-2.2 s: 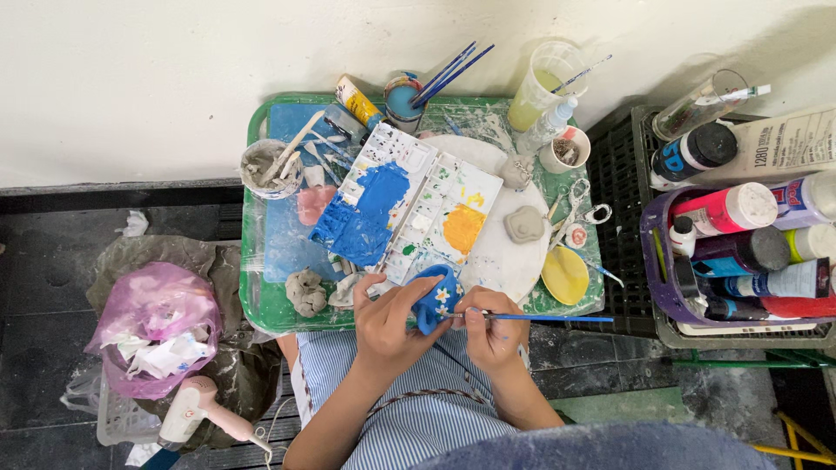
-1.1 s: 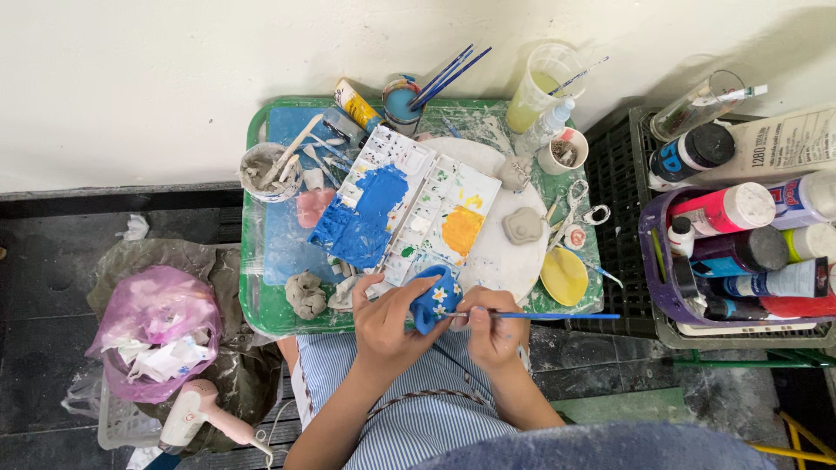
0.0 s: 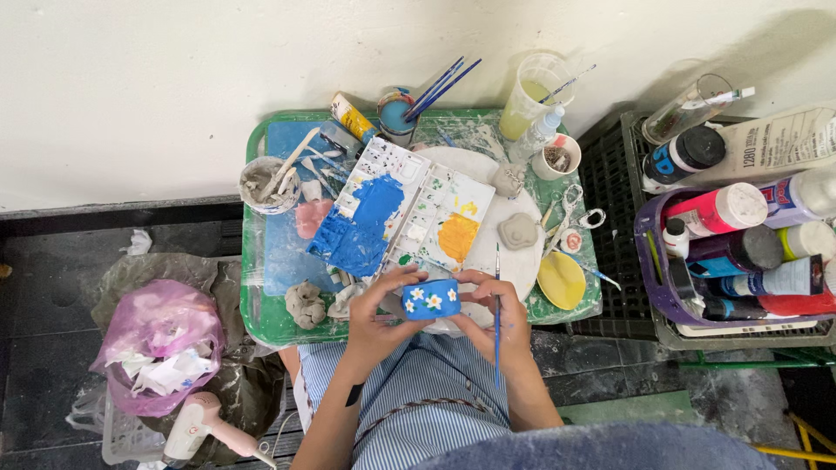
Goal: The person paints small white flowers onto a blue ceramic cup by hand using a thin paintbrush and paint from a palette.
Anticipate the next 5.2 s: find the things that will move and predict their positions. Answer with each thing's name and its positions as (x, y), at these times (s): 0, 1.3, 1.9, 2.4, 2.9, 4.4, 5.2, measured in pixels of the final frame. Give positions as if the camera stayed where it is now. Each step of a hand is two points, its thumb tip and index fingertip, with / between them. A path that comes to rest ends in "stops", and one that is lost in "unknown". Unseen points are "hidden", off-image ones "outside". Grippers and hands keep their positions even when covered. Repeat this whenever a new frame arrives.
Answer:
thin blue paintbrush: (498, 311) (546, 331) (529, 295) (534, 296) (535, 294) (538, 290) (546, 286)
left hand: (431, 320)/(416, 281) (434, 322)/(418, 294) (436, 326)/(422, 296) (440, 328)/(426, 298) stops
right hand: (451, 314)/(476, 292) (484, 332)/(471, 327) (486, 305)/(479, 301) (488, 305)/(483, 305) (489, 302)/(484, 303) (504, 297)/(494, 302) (513, 294)/(502, 298)

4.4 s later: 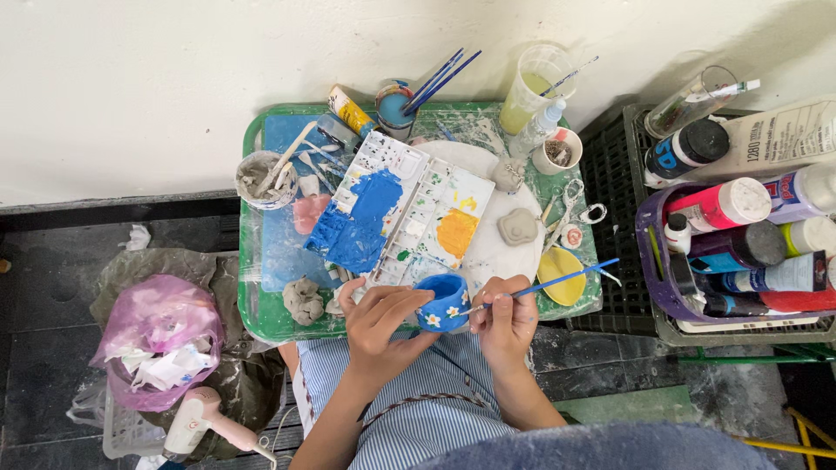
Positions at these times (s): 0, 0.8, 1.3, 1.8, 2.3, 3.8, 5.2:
thin blue paintbrush: (538, 287) (547, 283) (543, 287) (541, 288) (541, 288) (544, 286) (547, 273)
right hand: (504, 294)/(493, 299) (514, 292)/(502, 295) (513, 290)/(499, 295) (510, 294)/(497, 299) (502, 299)/(492, 301) (509, 296)/(497, 299) (549, 277)/(525, 288)

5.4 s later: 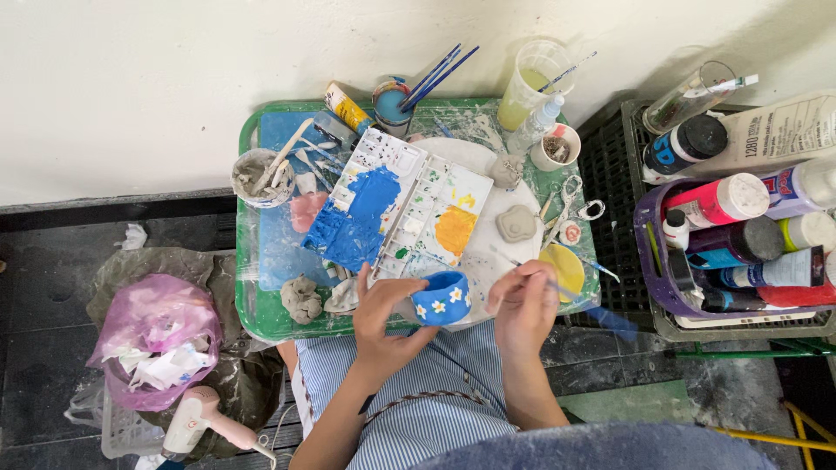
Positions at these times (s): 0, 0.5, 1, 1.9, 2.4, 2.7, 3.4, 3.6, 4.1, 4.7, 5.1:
thin blue paintbrush: (562, 291) (507, 317) (532, 258) (520, 259) (524, 256) (519, 261) (552, 254) (557, 276) (551, 292) (551, 287) (552, 285)
right hand: (545, 274)/(522, 269) (483, 294)/(479, 276) (493, 286)/(481, 299) (477, 283)/(470, 290) (484, 281)/(475, 288) (477, 285)/(469, 292) (527, 268)/(508, 273) (522, 272)/(515, 274) (501, 297)/(496, 294) (501, 291)/(495, 291) (502, 288)/(496, 288)

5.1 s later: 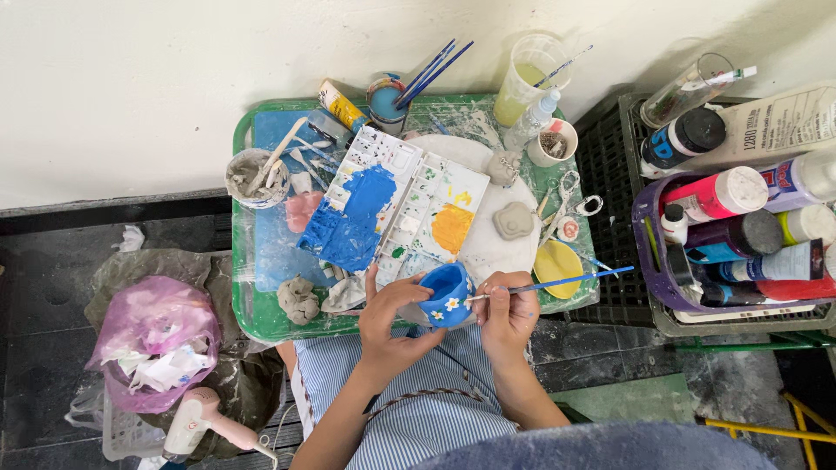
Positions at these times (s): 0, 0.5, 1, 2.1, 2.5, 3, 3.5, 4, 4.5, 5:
blue ceramic cup with white flowers: (445, 295) (445, 295) (445, 295) (446, 295) (433, 286) (382, 273) (352, 265) (364, 271) (392, 281) (405, 287)
thin blue paintbrush: (550, 283) (553, 289) (551, 291) (558, 279) (566, 287) (537, 260) (441, 233) (453, 233) (503, 279) (503, 271)
left hand: (442, 323)/(426, 298) (443, 322)/(425, 297) (443, 322)/(426, 297) (442, 324)/(426, 298) (426, 309)/(402, 272) (386, 295)/(354, 282) (361, 292)/(326, 277) (370, 294)/(337, 272) (394, 304)/(366, 279) (406, 312)/(383, 286)
right hand: (500, 287)/(494, 287) (500, 294)/(496, 296) (490, 295)/(487, 297) (520, 290)/(509, 296) (516, 270)/(512, 267) (507, 246)/(510, 236) (416, 249)/(428, 246) (426, 247)/(433, 242) (474, 286)/(468, 286) (461, 282)/(458, 283)

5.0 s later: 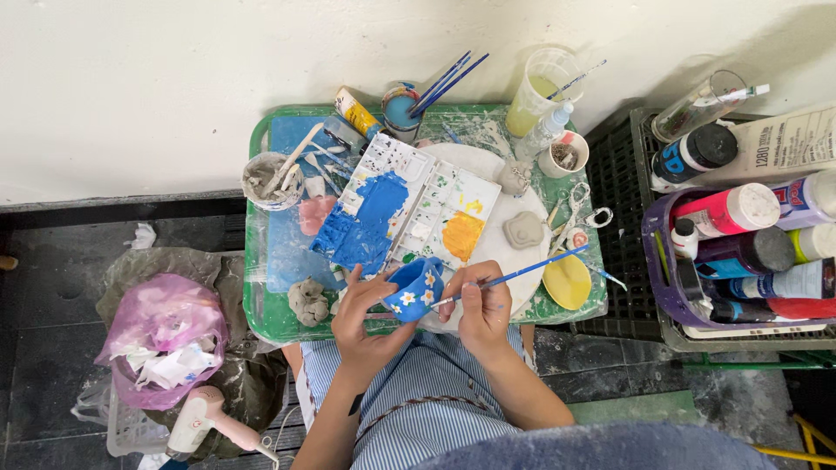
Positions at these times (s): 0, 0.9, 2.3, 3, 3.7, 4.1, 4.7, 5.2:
blue ceramic cup with white flowers: (414, 289) (356, 271) (371, 275) (408, 284) (415, 288) stops
thin blue paintbrush: (511, 275) (504, 244) (473, 250) (506, 279) (513, 272) (514, 271) (518, 270) (520, 263)
left hand: (414, 314)/(393, 287) (362, 293)/(333, 275) (378, 299)/(347, 278) (412, 307)/(388, 285) (421, 314)/(398, 291) stops
right hand: (470, 285)/(466, 286) (463, 240)/(473, 251) (435, 256)/(444, 255) (461, 289)/(459, 287) (469, 282)/(463, 281) (468, 280)/(462, 279) (471, 279)/(465, 277) (491, 269)/(481, 275)

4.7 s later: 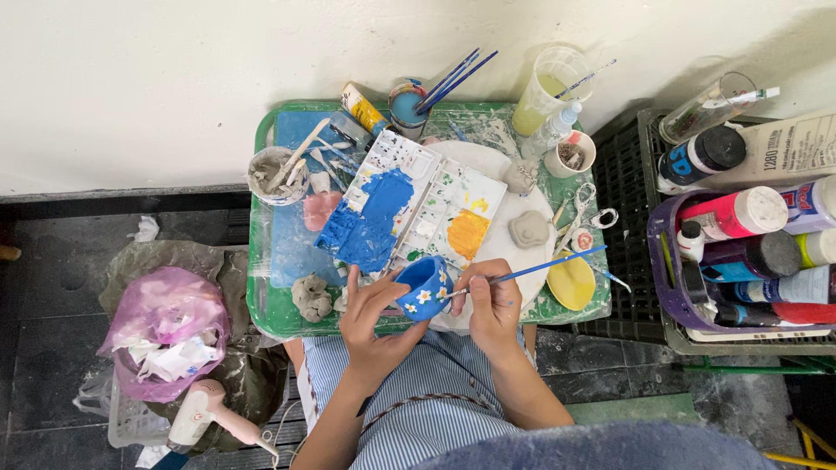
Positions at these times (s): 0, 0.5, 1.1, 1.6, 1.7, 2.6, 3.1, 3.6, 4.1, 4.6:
blue ceramic cup with white flowers: (422, 287) (422, 291) (428, 302) (430, 302) (430, 303) (431, 301) (428, 293) (436, 293) stops
thin blue paintbrush: (525, 272) (527, 264) (518, 250) (521, 252) (521, 253) (522, 252) (525, 256) (517, 267) (533, 288) (534, 290)
right hand: (478, 279)/(471, 277) (497, 270)/(487, 275) (484, 277)/(476, 282) (483, 275)/(476, 279) (483, 275)/(476, 279) (485, 274)/(475, 276) (521, 257)/(502, 267) (512, 272)/(495, 282) (490, 280)/(491, 277) (479, 296)/(478, 294)

